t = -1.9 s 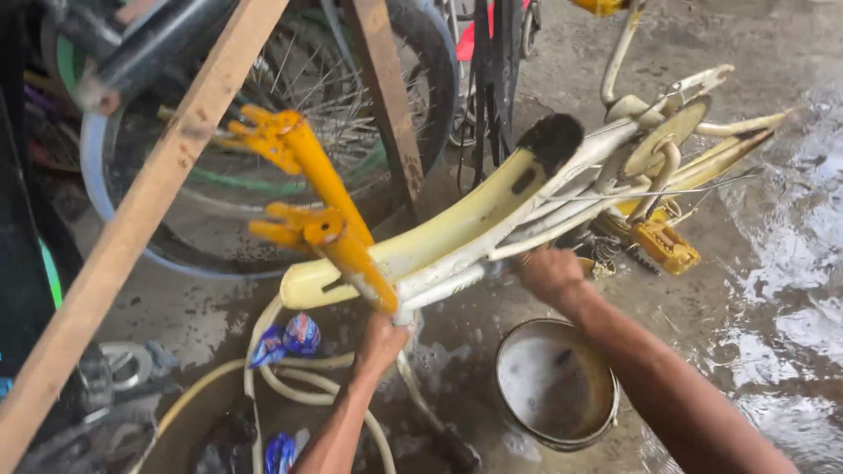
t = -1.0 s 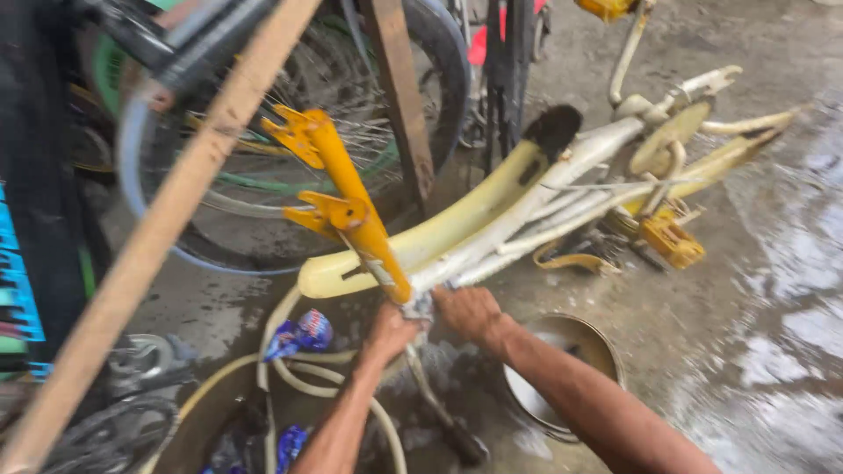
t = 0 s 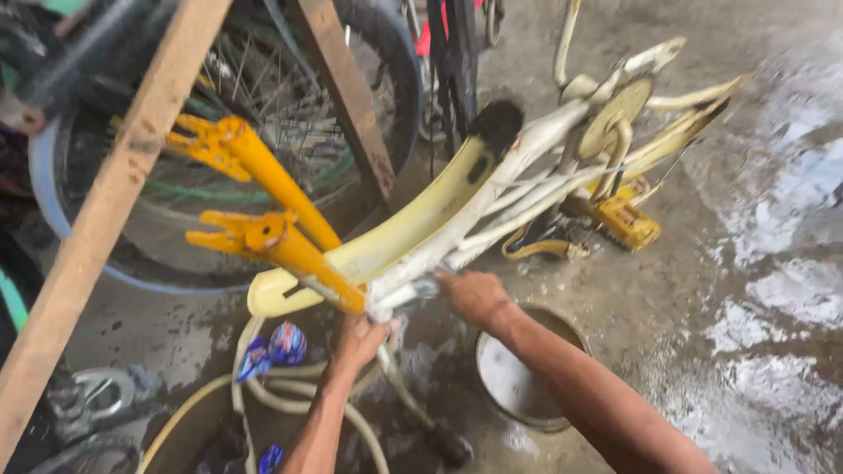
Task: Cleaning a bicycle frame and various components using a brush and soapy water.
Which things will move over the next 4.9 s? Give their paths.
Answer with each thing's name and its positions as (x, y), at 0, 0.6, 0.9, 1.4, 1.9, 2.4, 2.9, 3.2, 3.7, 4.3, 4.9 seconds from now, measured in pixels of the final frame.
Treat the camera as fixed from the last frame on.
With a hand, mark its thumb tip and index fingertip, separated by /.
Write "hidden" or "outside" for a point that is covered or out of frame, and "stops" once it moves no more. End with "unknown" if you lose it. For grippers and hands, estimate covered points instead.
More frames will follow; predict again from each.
white and yellow bicycle frame: (472, 217) (475, 204) (470, 201) (468, 197) (470, 198) (472, 198) (476, 200) (482, 204) (472, 203) (465, 209) (469, 197)
gray soapy cleaning rag: (425, 287) (538, 228) (516, 276) (537, 223) (558, 171) (483, 210) (516, 189) (491, 216) (507, 201) (527, 183) (540, 170)
left hand: (395, 319)/(381, 288) (385, 316)/(374, 301) (383, 316)/(372, 298) (384, 316)/(368, 292) (382, 317)/(370, 299) (386, 316)/(368, 290) (384, 318)/(361, 287) (384, 319)/(369, 295) (383, 315)/(356, 282) (378, 326)/(356, 293) (378, 324)/(363, 301)
right hand: (447, 288)/(447, 279) (554, 249)/(546, 229) (531, 299)/(539, 298) (500, 383)/(502, 385) (549, 201)/(531, 176) (484, 220)/(476, 204) (527, 194)/(527, 187) (495, 217)/(495, 207) (488, 214)/(482, 205) (521, 207)/(522, 201) (541, 211)/(532, 202)

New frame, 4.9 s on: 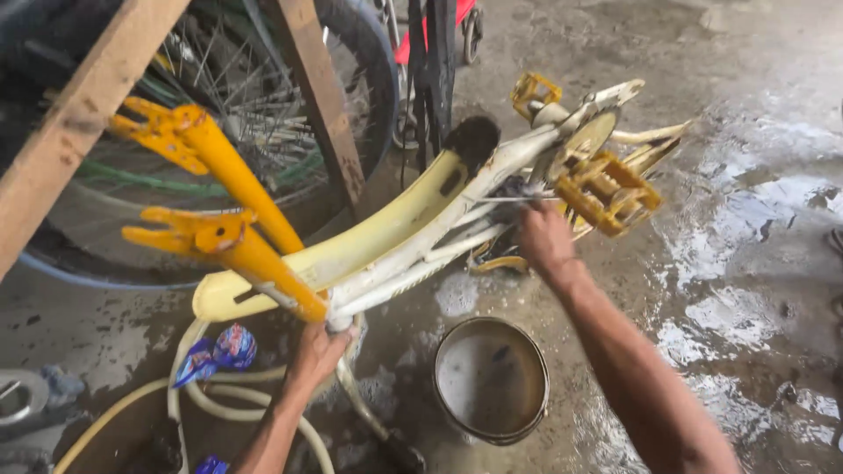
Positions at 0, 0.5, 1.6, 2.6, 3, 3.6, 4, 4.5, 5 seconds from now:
gray soapy cleaning rag: (524, 195) (517, 223) (452, 258) (431, 257) (491, 232) (438, 251) (535, 223) (475, 239) (454, 246)
left hand: (352, 337)/(337, 312) (351, 333)/(338, 313) (357, 328)/(337, 294) (358, 327)/(344, 310) (361, 331)/(343, 301) (366, 332)/(343, 289) (366, 333)/(338, 297) (361, 327)/(337, 292) (361, 328)/(332, 298)
right hand: (522, 234)/(515, 226) (513, 241)/(506, 235) (479, 236)/(485, 216) (439, 271)/(427, 255) (483, 251)/(471, 238) (456, 276)/(441, 266) (544, 214)/(538, 208) (499, 254)/(487, 241) (474, 254)/(459, 243)

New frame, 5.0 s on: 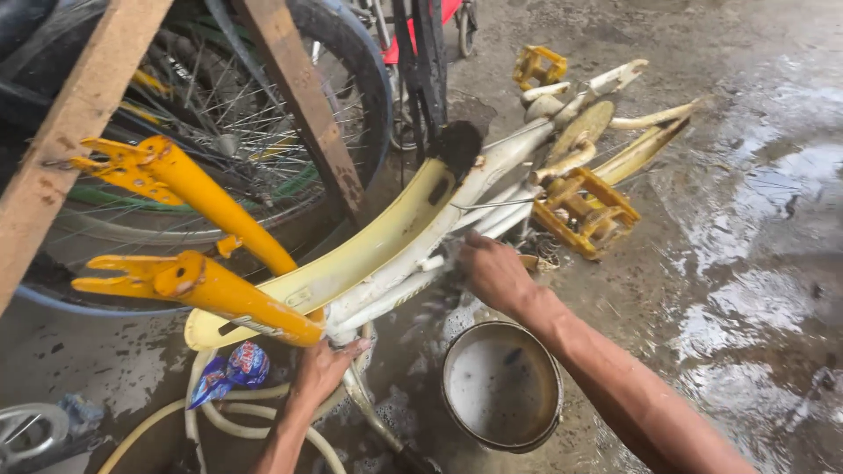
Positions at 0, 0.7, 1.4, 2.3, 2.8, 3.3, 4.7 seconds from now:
white and yellow bicycle frame: (449, 219) (462, 223) (459, 235) (450, 236) (446, 225) (465, 230) (471, 229)
gray soapy cleaning rag: (454, 254) (494, 226) (530, 200) (515, 205) hidden hidden (550, 227)
left hand: (367, 343)/(336, 314) (376, 348)/(340, 308) (377, 350)/(355, 327) (373, 356)/(358, 332) (371, 351)/(352, 325) (373, 348)/(345, 310) (367, 344)/(347, 311)
right hand: (476, 261)/(460, 250) (460, 231)/(446, 212) (465, 245)/(462, 233) (486, 236)/(478, 214) (475, 222)/(467, 213) (481, 228)/(478, 225) (543, 222)/(541, 215)

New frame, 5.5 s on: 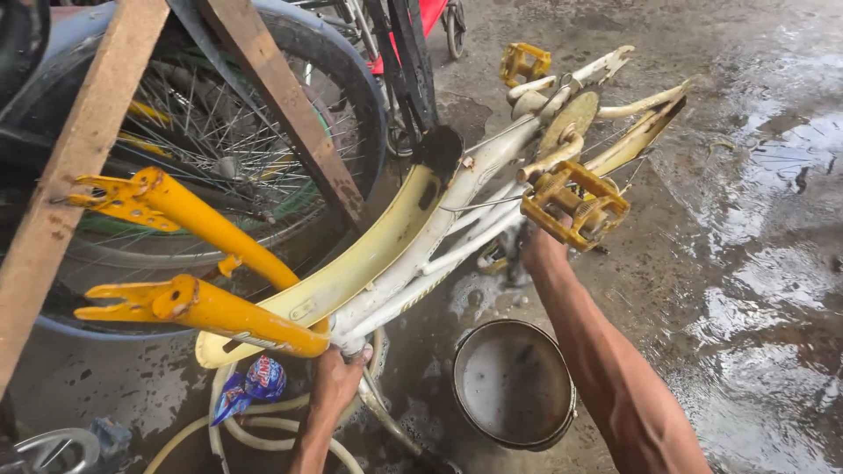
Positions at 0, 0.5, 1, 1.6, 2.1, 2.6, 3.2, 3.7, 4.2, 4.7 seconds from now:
white and yellow bicycle frame: (443, 224) (447, 229) (453, 222) (459, 234) (462, 231) (460, 219) (456, 224) (451, 223) (446, 221) (432, 219)
gray soapy cleaning rag: (514, 253) (499, 254) (485, 255) (525, 221) (514, 237) (516, 232) (490, 258) (455, 279) (446, 283) (481, 240)
left hand: (369, 353)/(356, 338) (372, 354)/(360, 338) (369, 358)/(350, 333) (370, 356)/(342, 323) (371, 349)/(344, 309) (370, 349)/(352, 315) (364, 350)/(353, 333) (363, 353)/(355, 334) (365, 357)/(356, 336) (403, 377)/(403, 370)
right hand: (530, 211)/(532, 203) (547, 206)/(543, 205) (486, 248)/(477, 231) (537, 211)/(516, 187) (517, 217)/(500, 200) (526, 211)/(505, 198) (494, 250)/(496, 253) (451, 306)/(431, 285) (472, 305)/(433, 273) (487, 270)/(462, 251)

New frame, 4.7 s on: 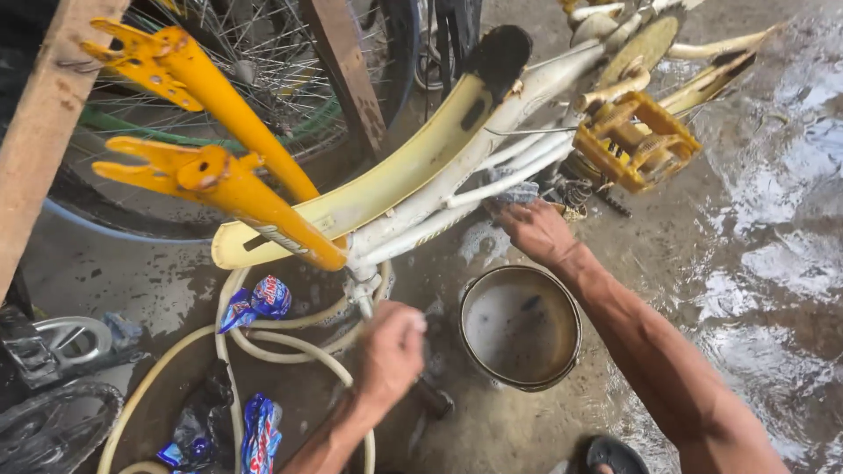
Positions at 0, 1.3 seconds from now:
gray soapy cleaning rag: (511, 195) (562, 289)
left hand: (418, 320)/(420, 313) (516, 327)/(519, 324)
right hand: (512, 227)/(489, 204) (581, 267)/(578, 261)

